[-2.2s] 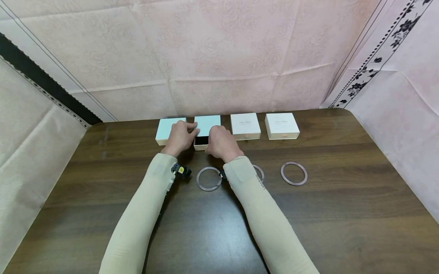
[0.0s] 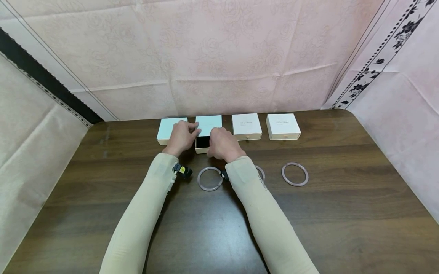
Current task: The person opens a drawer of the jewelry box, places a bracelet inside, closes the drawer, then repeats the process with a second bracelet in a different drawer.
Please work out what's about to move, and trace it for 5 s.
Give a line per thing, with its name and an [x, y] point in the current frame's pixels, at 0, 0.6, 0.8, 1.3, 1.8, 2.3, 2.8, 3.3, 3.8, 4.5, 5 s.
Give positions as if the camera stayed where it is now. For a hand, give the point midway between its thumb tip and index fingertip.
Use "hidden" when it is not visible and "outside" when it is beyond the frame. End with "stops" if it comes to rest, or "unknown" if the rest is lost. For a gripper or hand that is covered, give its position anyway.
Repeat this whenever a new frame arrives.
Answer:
right hand: [210, 153] [210, 154] [210, 154] [210, 154] [210, 155] [210, 155] [209, 156] [209, 157] [211, 157] [207, 154] [202, 164]

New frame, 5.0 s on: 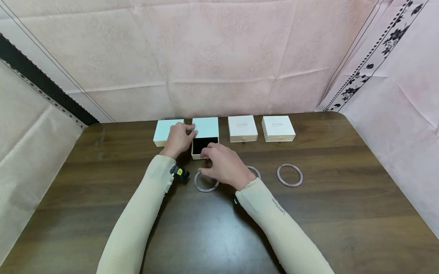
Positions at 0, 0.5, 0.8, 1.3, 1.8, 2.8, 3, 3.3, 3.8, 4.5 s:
pale lavender bangle bracelet: [206, 180] [206, 180] [206, 180] [207, 180] [207, 180] [206, 175] [206, 174] [206, 170] [204, 165] [206, 155]
right hand: [199, 165] [202, 176] [201, 183] [203, 185] [205, 186] [212, 187] [211, 185] [211, 180] [208, 174] [209, 165]

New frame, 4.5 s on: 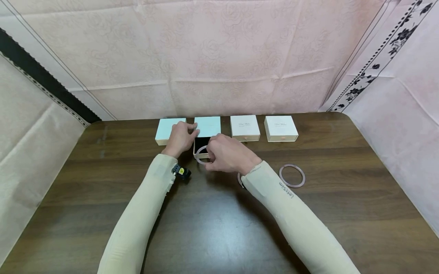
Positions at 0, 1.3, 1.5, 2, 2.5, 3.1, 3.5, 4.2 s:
pale lavender bangle bracelet: [208, 155] [208, 152] [208, 152] [208, 151] [208, 149] [208, 148] stops
right hand: [211, 165] [209, 159] [209, 158] [207, 157] [206, 155] [204, 152] stops

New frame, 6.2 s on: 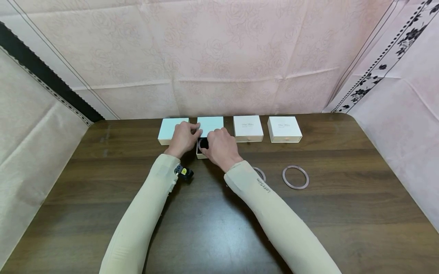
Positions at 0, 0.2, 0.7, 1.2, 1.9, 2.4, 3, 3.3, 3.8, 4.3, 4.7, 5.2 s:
right hand: [205, 147] [206, 149] [211, 148] [214, 158] [214, 160] [213, 159] [213, 157] stops

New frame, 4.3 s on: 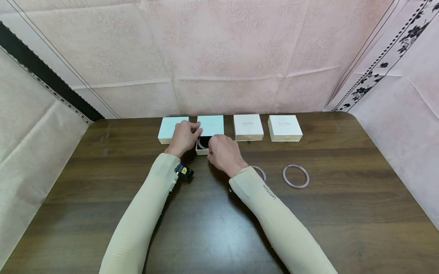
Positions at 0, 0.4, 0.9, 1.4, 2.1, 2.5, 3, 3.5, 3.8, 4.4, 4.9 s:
right hand: [213, 155] [212, 154] [211, 154] [211, 153] [212, 151] [211, 150] [211, 150] [212, 149] stops

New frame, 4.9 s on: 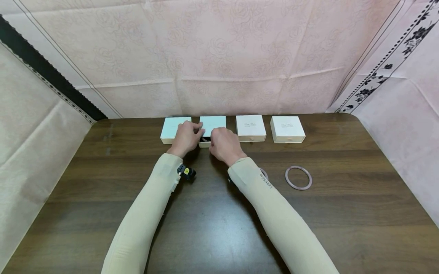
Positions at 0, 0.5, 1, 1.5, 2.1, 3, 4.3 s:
right hand: [213, 146] [213, 145] [213, 145] [213, 144] [213, 144] [213, 142] [215, 137]

